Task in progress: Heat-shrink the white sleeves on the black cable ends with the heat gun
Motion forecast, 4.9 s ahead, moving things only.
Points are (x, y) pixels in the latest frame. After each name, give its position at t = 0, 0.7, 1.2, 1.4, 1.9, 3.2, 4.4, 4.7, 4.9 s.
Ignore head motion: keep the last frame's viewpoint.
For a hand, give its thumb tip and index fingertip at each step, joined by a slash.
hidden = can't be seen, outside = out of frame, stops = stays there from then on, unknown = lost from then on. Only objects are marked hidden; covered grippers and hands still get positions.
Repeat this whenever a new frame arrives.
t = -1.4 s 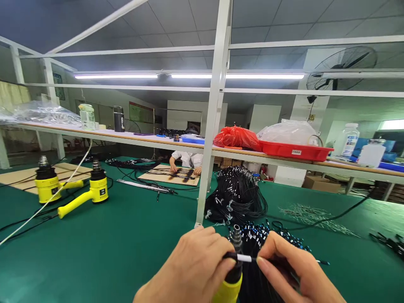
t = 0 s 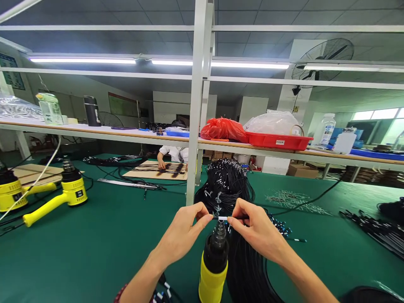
black cable with white sleeve: (223, 219) (223, 217) (223, 217) (223, 217) (223, 217) (221, 216) (236, 201) (260, 233) hidden
left hand: (214, 213)/(207, 224) (213, 210)/(207, 227) (214, 213)/(210, 221) (213, 207)/(207, 225) (212, 215)/(212, 220) (212, 213)/(208, 222) (202, 216)/(199, 228) (169, 298)/(178, 287) outside
right hand: (230, 217)/(237, 223) (235, 216)/(235, 226) (234, 218)/(233, 224) (234, 216)/(234, 228) (235, 217)/(235, 225) (232, 217)/(234, 226) (245, 202)/(244, 214) (260, 236)/(264, 242) (259, 243)/(258, 242)

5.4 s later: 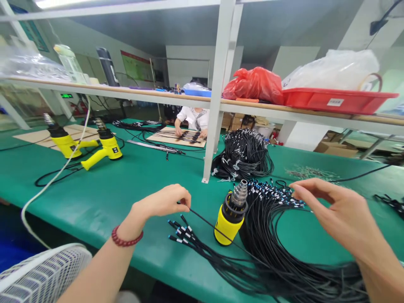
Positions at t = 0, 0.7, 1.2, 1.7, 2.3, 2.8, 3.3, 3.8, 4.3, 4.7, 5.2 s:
black cable with white sleeve: (187, 207) (244, 188) (246, 180) (245, 178) (246, 179) (246, 178) (246, 177) (245, 176) (244, 176) (244, 178) (271, 190)
left hand: (189, 209)/(188, 212) (232, 188)/(233, 192) (234, 172)/(224, 186) (235, 173)/(225, 182) (236, 172)/(229, 180) (236, 173)/(230, 180) (235, 169)/(226, 184) (236, 170)/(229, 182) (233, 172)/(233, 174) (235, 169)/(225, 185) (193, 205)/(197, 202)
right hand: (294, 190)/(292, 191) (259, 189)/(266, 203) (253, 178)/(263, 189) (253, 178)/(262, 187) (256, 179)/(257, 190) (255, 180)/(256, 187) (258, 179)/(256, 190) (255, 180)/(256, 189) (254, 181)/(259, 188) (254, 180)/(258, 195) (272, 191)/(280, 204)

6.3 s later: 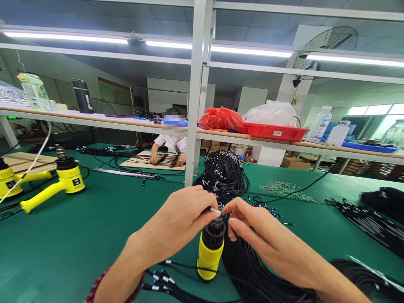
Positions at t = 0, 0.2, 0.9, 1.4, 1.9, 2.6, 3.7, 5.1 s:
black cable with white sleeve: (215, 211) (221, 205) (221, 202) (221, 200) (221, 200) (219, 201) (219, 202) (251, 211)
left hand: (218, 212)/(212, 218) (215, 208)/(209, 210) (212, 197)/(204, 211) (212, 198)/(205, 208) (210, 193)/(203, 212) (211, 195)/(205, 207) (210, 193)/(201, 210) (165, 244)/(171, 240)
right hand: (232, 221)/(229, 227) (232, 206)/(238, 215) (227, 201)/(238, 208) (227, 201)/(237, 207) (229, 200)/(232, 209) (230, 200)/(233, 212) (230, 201)/(232, 213) (253, 208)/(258, 217)

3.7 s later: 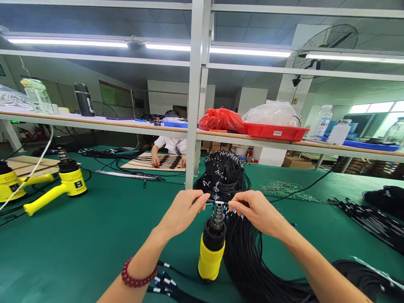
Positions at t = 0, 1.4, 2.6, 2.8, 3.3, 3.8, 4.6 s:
black cable with white sleeve: (220, 203) (252, 212) hidden hidden hidden hidden hidden
black cable with white sleeve: hidden hidden (222, 215) (223, 208) (220, 204) stops
left hand: (211, 194)/(202, 211) (167, 246)/(173, 242) (218, 214)/(216, 222) (218, 208)/(213, 213) (211, 198)/(202, 215) (213, 198)/(205, 209) (212, 198)/(205, 211)
right hand: (230, 202)/(233, 214) (255, 209)/(259, 217) (235, 220)/(229, 225) (233, 210)/(240, 221) (226, 203)/(238, 211) (227, 203)/(238, 210) (228, 204)/(230, 210)

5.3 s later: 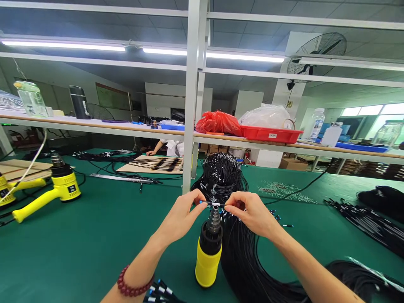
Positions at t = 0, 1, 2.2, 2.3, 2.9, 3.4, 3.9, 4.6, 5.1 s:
black cable with white sleeve: (216, 205) (252, 219) hidden hidden hidden hidden hidden hidden hidden
black cable with white sleeve: hidden (168, 292) (218, 216) (218, 214) (217, 206) stops
left hand: (208, 201)/(205, 208) (162, 293)/(168, 285) (215, 216)/(199, 223) (214, 212)/(193, 222) (208, 202)/(199, 213) (208, 202)/(203, 209) (208, 202)/(203, 211) (208, 203)/(205, 209) (205, 198)/(198, 216)
right hand: (226, 206)/(228, 212) (255, 219)/(263, 231) (229, 215)/(237, 227) (228, 213)/(237, 222) (223, 205)/(233, 211) (226, 206)/(228, 215) (226, 208)/(228, 214) (227, 207)/(227, 212) (226, 206)/(227, 218)

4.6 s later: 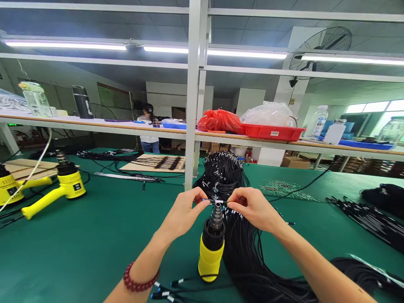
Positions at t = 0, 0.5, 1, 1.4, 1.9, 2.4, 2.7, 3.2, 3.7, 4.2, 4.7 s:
black cable with white sleeve: (219, 201) (217, 204) (217, 201) (219, 202) (240, 192) (249, 208) (250, 203) hidden hidden hidden hidden
black cable with white sleeve: hidden hidden hidden hidden hidden (166, 286) (164, 264) (222, 220) (220, 204) (220, 201) (220, 200)
left hand: (210, 200)/(207, 205) (208, 194)/(201, 213) (208, 194)/(202, 210) (209, 193)/(202, 213) (180, 255)/(181, 248) (164, 286)/(167, 286) (167, 261)/(160, 272) (220, 215)/(211, 224) (211, 201)/(199, 216) (210, 198)/(204, 210) (210, 199)/(206, 204)
right hand: (229, 204)/(229, 209) (229, 202)/(229, 214) (228, 201)/(231, 212) (228, 200)/(231, 214) (245, 197)/(244, 207) (253, 209)/(252, 215) (253, 200)/(251, 203) (230, 224)/(229, 234) (227, 203)/(232, 211) (225, 201)/(230, 208) (227, 201)/(228, 209)

